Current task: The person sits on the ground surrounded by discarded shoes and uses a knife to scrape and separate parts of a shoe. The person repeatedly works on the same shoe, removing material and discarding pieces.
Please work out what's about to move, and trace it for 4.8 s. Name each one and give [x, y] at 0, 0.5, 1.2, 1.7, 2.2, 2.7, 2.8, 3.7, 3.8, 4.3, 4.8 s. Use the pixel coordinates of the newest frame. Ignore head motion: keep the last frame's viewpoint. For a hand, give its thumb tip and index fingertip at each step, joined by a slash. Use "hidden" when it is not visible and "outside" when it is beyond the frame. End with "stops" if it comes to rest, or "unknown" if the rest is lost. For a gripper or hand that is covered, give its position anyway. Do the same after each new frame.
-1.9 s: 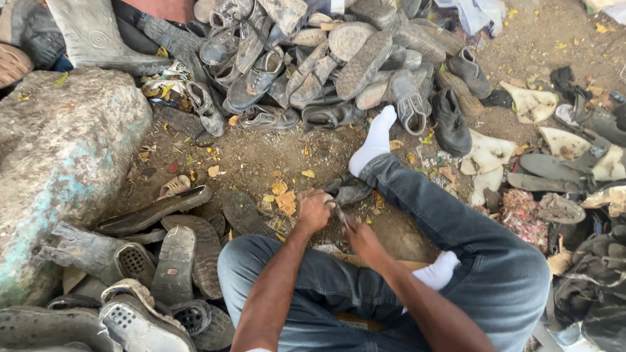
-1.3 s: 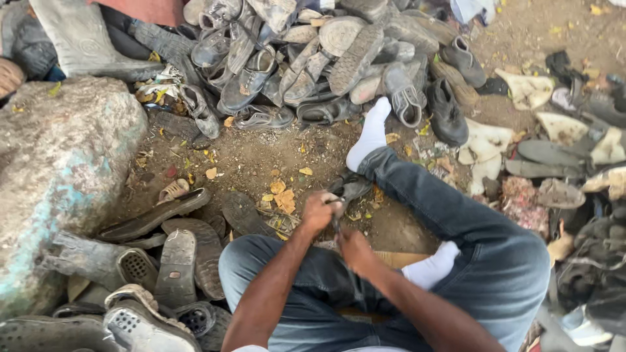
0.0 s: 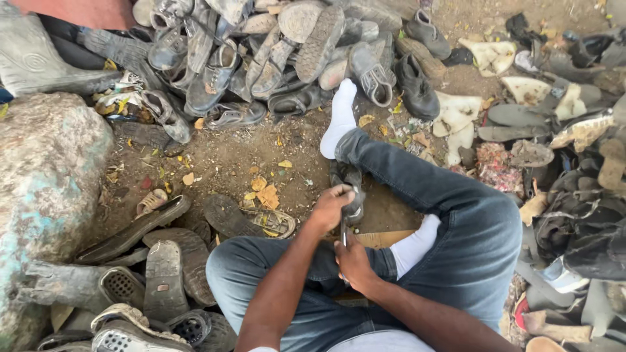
knife: [343, 233] [364, 244] [341, 187] [332, 196] [321, 201] [351, 202] [347, 197] [331, 204] [332, 206] [316, 221] [334, 210]
dark worn shoe with pale-edged upper: [347, 191] [342, 192] [291, 178] [288, 180] [288, 179] [310, 195] [307, 192] [305, 193] [307, 192] [301, 187] [318, 179]
left hand: [358, 194]/[360, 190] [352, 220]/[350, 221] [336, 171]/[332, 164] [327, 168]/[325, 163] [310, 161]/[308, 157] [330, 154]/[324, 159] [336, 170]/[326, 167] [328, 185]/[325, 181] [327, 182]/[324, 179] [317, 172]/[315, 167] [330, 183]/[309, 169]
right hand: [337, 243]/[336, 241] [359, 253]/[358, 240] [341, 196]/[334, 181] [336, 208]/[333, 192] [326, 217]/[320, 201] [343, 202]/[341, 195] [343, 200]/[341, 188] [336, 214]/[335, 200] [336, 219]/[336, 204] [328, 240]/[322, 227] [332, 213]/[329, 201]

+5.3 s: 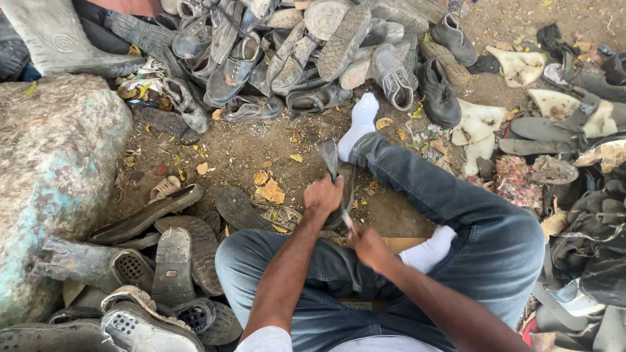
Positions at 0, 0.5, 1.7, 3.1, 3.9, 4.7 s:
knife: [348, 221] [348, 239] [337, 172] [354, 231] [374, 222] [347, 212]
dark worn shoe with pale-edged upper: [336, 186] [343, 189] [322, 190] [313, 201] [309, 199] [330, 144]
left hand: [342, 178]/[330, 185] [342, 173]/[333, 179] [321, 178]/[296, 184] [321, 186]/[314, 183] [316, 177]/[300, 179] [339, 132]/[327, 128]
right hand: [349, 235]/[348, 229] [348, 250]/[350, 243] [338, 181]/[341, 178] [359, 238]/[354, 225] [378, 235]/[377, 228] [354, 228]/[353, 210]

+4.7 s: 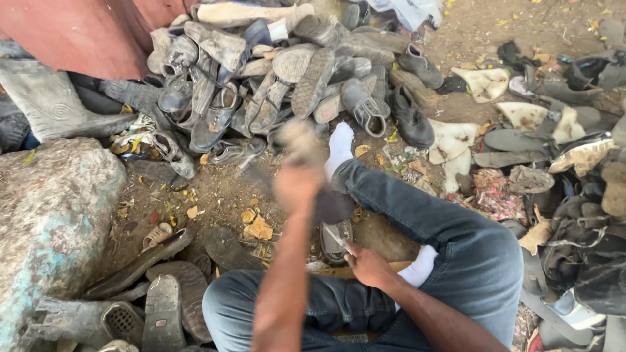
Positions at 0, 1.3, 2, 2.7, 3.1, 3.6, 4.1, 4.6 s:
knife: [338, 240] [355, 213] [159, 208] [84, 215] [91, 220] [70, 292] [59, 255] [102, 199]
brownish shoe sole: [336, 235] outside hidden hidden hidden hidden hidden hidden
left hand: [317, 164]/[307, 161] outside [253, 226]/[246, 236] [277, 222]/[275, 221] [273, 229]/[271, 225] [278, 236]/[275, 229] [272, 233]/[268, 224] [257, 226]/[252, 215]
right hand: [346, 256]/[345, 237] [359, 232]/[361, 215] [195, 211]/[172, 201] [109, 240]/[90, 239] [120, 239]/[110, 240] [106, 293]/[110, 294] [88, 267]/[96, 267] [116, 224]/[120, 230]

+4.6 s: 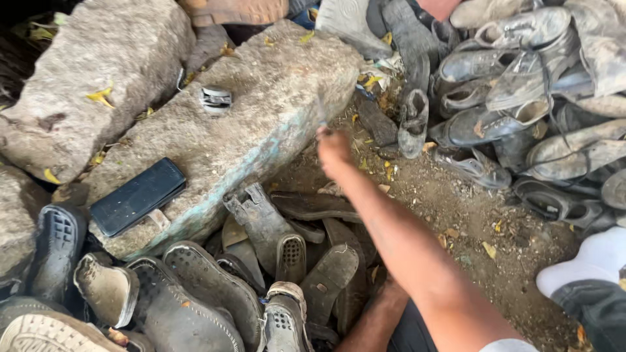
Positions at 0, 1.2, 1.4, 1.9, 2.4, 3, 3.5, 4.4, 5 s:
knife: [322, 113] [527, 317] [557, 319] [593, 323] [590, 320] [561, 330] [538, 324] [504, 316] [502, 311]
dusty grey-brown shoe: [577, 149] [569, 146] [567, 187] [535, 286] [507, 296] [546, 304] [560, 311] [549, 302] [550, 306]
left hand: [423, 248]/[420, 229] [522, 142]/[519, 157] [513, 208]/[505, 204] [513, 265]/[507, 250] [465, 276]/[457, 267] [504, 294]/[509, 287] [503, 309]/[505, 307] [493, 294]/[497, 292] [500, 299]/[503, 293]
right hand: [315, 143]/[312, 150] [527, 350]/[519, 341] outside/[539, 340] outside/[569, 336] [577, 351]/[571, 335] outside [528, 331]/[524, 326] outside/[514, 335] [498, 319]/[489, 322]

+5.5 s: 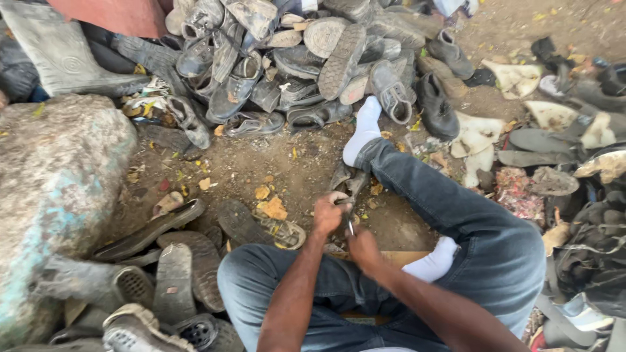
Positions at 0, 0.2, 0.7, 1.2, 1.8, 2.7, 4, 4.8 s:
knife: [350, 226] [358, 233] [348, 225] [336, 231] [336, 227] [361, 201] [352, 218] [352, 222]
dusty grey-brown shoe: [346, 187] [353, 188] [352, 190] [349, 190] [347, 192] [310, 193] [311, 198] [328, 206]
left hand: [350, 203]/[348, 195] [362, 205]/[360, 198] [359, 204]/[358, 197] [358, 200]/[357, 193] [335, 212]/[345, 203] [356, 189]/[351, 183] [331, 162]/[329, 162] [344, 195]/[340, 189]
right hand: [345, 229]/[345, 232] [355, 241]/[353, 246] [343, 239]/[340, 244] [331, 237]/[327, 239] [332, 240]/[332, 244] [358, 206]/[361, 207] [349, 221]/[348, 221] [350, 221]/[351, 221]

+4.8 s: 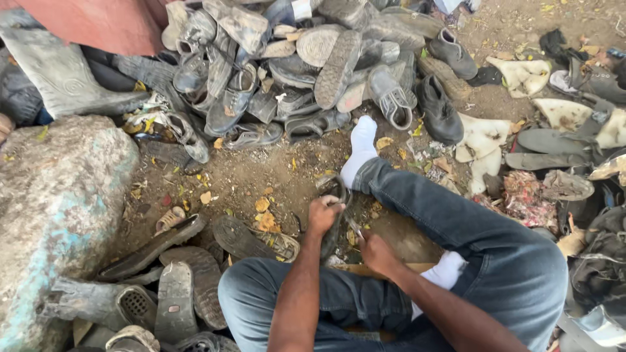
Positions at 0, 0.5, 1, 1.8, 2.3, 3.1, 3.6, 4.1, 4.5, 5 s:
knife: [356, 230] [347, 230] [335, 236] [357, 239] [360, 257] [364, 261] [359, 249] [351, 243] [344, 258] hidden
dusty grey-brown shoe: [331, 215] [331, 208] [327, 208] [335, 197] [328, 200] [334, 205] [328, 203] [317, 207] [318, 203] [320, 208]
left hand: [346, 203]/[343, 197] [345, 202]/[343, 197] [338, 195]/[337, 188] [343, 201]/[318, 191] [330, 189]/[325, 204] [324, 191]/[327, 206] [316, 189]/[329, 205] [311, 198]/[306, 205] [339, 191]/[318, 179] [330, 186]/[322, 187]
right hand: [354, 229]/[355, 229] [348, 240]/[349, 240] [337, 252]/[338, 256] [354, 239]/[358, 239] [363, 264]/[366, 266] [361, 272]/[364, 266] [351, 265]/[353, 269] [357, 259]/[361, 252] [361, 275]/[360, 260] [339, 192]/[342, 182]

